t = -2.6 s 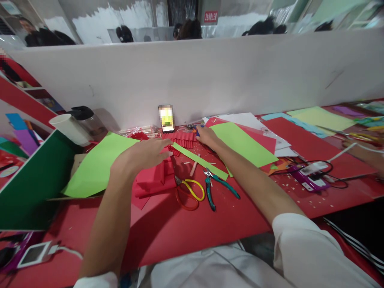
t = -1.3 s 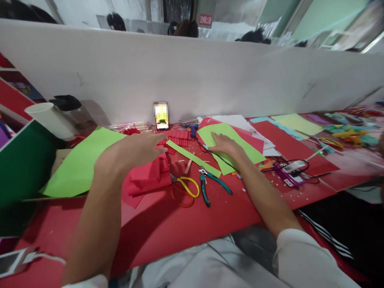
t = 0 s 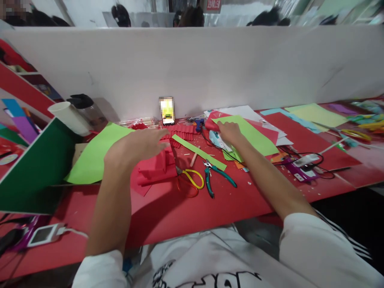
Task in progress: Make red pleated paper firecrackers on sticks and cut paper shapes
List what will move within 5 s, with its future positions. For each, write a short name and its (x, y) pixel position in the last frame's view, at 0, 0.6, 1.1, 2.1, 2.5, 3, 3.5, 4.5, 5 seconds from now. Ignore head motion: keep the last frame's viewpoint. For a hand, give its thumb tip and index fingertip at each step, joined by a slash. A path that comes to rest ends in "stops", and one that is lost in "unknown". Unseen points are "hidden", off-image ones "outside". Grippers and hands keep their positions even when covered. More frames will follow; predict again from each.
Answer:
lime green paper sheet: (249, 136) (257, 138) (254, 137) (245, 138) stops
curled lime green paper sheet: (96, 154) (96, 154) (96, 154) (111, 155) (102, 154) stops
wooden chopstick: hidden hidden hidden hidden hidden hidden (148, 122) (158, 112) (167, 104)
clear printed chopstick wrapper: hidden hidden hidden hidden hidden hidden (148, 122) (158, 110) (165, 100)
left hand: (167, 143)/(167, 134) (165, 148)/(163, 136) (165, 150)/(158, 143) (136, 135)/(129, 126) (163, 150)/(157, 138) (168, 153)/(158, 145) (163, 149)/(156, 144) unknown
right hand: (220, 131)/(219, 123) (227, 131)/(222, 125) (221, 133)/(218, 127) (160, 126)/(156, 125) (153, 127)/(151, 127) (154, 126)/(151, 125) (155, 119)/(154, 120) unknown

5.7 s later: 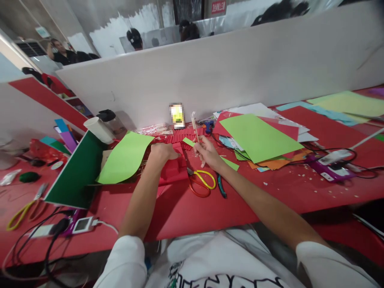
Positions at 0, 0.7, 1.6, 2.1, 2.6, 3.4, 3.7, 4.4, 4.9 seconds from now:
folded red paper block: (170, 166) (138, 158) (130, 160) (127, 162) (125, 162) (150, 167) (146, 165) stops
row of red paper tubes: (175, 174) (175, 174) (161, 172) (161, 169) (160, 164) (171, 146) (172, 152) (174, 156) (177, 153)
wooden chopstick: (197, 138) (193, 146) (158, 167) (170, 156) (170, 156) (191, 135) (182, 149) (175, 144) (178, 136)
clear printed chopstick wrapper: (197, 136) (193, 146) (158, 167) (170, 156) (170, 156) (191, 135) (182, 149) (175, 144) (178, 136)
left hand: (180, 157)/(171, 148) (147, 145)/(139, 143) (143, 146)/(137, 143) (142, 144)/(135, 143) (140, 145)/(133, 142) (164, 160)/(162, 152) (159, 154)/(160, 149) (159, 152)/(166, 148) (174, 129)/(169, 133)
right hand: (193, 143)/(194, 143) (185, 150)/(185, 151) (164, 173)/(158, 164) (176, 157)/(166, 155) (173, 152)/(167, 154) (186, 136)/(180, 136) (180, 151)/(174, 150) (171, 150)/(167, 147) (174, 140)/(177, 146)

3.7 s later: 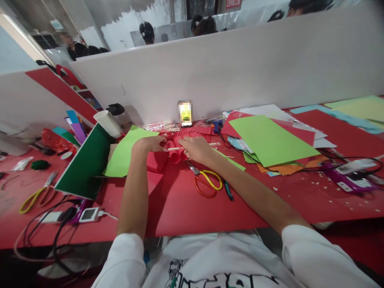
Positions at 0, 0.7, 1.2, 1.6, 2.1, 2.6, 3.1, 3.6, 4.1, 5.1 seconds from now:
wooden chopstick: (189, 147) (183, 142) (186, 133) (184, 128) (184, 129) (159, 121) (161, 153) (162, 165) (185, 152) (163, 189)
wooden chopstick: hidden hidden hidden hidden hidden (160, 123) (163, 153) (160, 157) (187, 155) (235, 151)
clear printed chopstick wrapper: (189, 147) (183, 142) (186, 133) (186, 129) (190, 134) (212, 141) (194, 125) (155, 123) hidden hidden
left hand: (165, 151)/(167, 146) (166, 149)/(172, 145) (183, 126)/(178, 130) (188, 121)/(181, 129) (178, 111)/(182, 122) (137, 100)/(148, 106) (166, 124)/(163, 132) (174, 145)/(167, 146) (188, 121)/(183, 133) (189, 158)/(188, 163)
right hand: (187, 149)/(181, 147) (179, 147)/(175, 143) (183, 137)/(185, 143) (185, 131)/(189, 139) (186, 133)/(189, 141) (206, 142)/(214, 148) (196, 126)/(200, 131) (159, 124)/(160, 120) (184, 154)/(182, 142) (221, 148)/(221, 147)

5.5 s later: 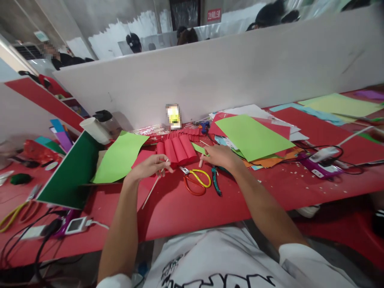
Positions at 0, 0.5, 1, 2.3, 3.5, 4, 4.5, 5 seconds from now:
row of red paper tubes: (176, 150) (176, 150) (176, 150) (174, 150) (167, 157) (174, 156) (177, 156) (178, 156)
wooden chopstick: (153, 186) (172, 174) (192, 144) (197, 140) (175, 177) (177, 179) stops
left hand: (174, 164)/(168, 165) (171, 151)/(170, 153) (157, 169)/(169, 151) (161, 146)/(165, 148) (163, 152)/(170, 149) (171, 168)/(173, 146) (171, 162)/(175, 148) (171, 161)/(175, 148)
right hand: (201, 157)/(205, 156) (172, 168)/(172, 165) (194, 149)/(190, 150) (201, 130)/(186, 131) (168, 172)/(170, 148) (167, 171)/(173, 146) (170, 169)/(173, 146) (170, 168)/(175, 145)

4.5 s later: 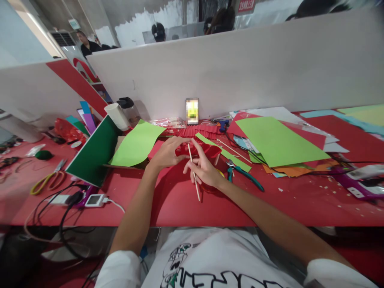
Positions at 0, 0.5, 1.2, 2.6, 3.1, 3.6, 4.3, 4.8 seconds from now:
row of red paper tubes: (196, 150) (196, 149) (196, 149) (197, 149) (192, 148) (186, 146) stops
wooden chopstick: (194, 172) (193, 172) (193, 172) (190, 170) (190, 170) (191, 168) (186, 165) (180, 163)
left hand: (187, 155)/(193, 141) (187, 154)/(193, 142) (187, 154)/(191, 142) (181, 149)/(185, 141) (182, 154)/(179, 136) (192, 170)/(177, 140) (192, 167)/(180, 139) (183, 154)/(174, 135)
right hand: (186, 162)/(192, 139) (186, 161)/(193, 139) (186, 161)/(193, 138) (182, 161)/(188, 138) (183, 159)/(189, 138) (184, 158)/(191, 137) (189, 152)/(191, 134) (196, 149)/(196, 142)

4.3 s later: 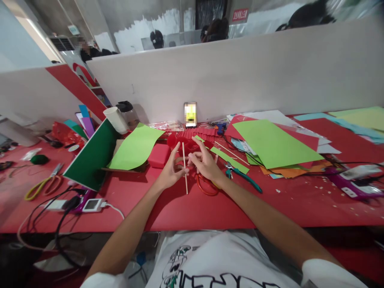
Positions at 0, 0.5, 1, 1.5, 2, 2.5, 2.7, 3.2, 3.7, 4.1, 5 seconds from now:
left hand: (191, 170)/(179, 142) (182, 156)/(172, 138) (184, 156)/(177, 137) (185, 156)/(178, 138) (189, 160)/(177, 137) (190, 159)/(177, 136) (190, 158)/(177, 136) (188, 156)/(178, 134) (191, 158)/(180, 135) (189, 157)/(178, 135) (188, 156)/(176, 134)
right hand: (188, 155)/(190, 137) (195, 151)/(195, 144) (197, 154)/(193, 151) (199, 152)/(193, 143) (197, 154)/(190, 147) (197, 154)/(190, 147) (197, 154)/(189, 147) (197, 154)/(190, 146) (197, 154)/(190, 145) (197, 154)/(190, 145) (227, 142)/(224, 142)

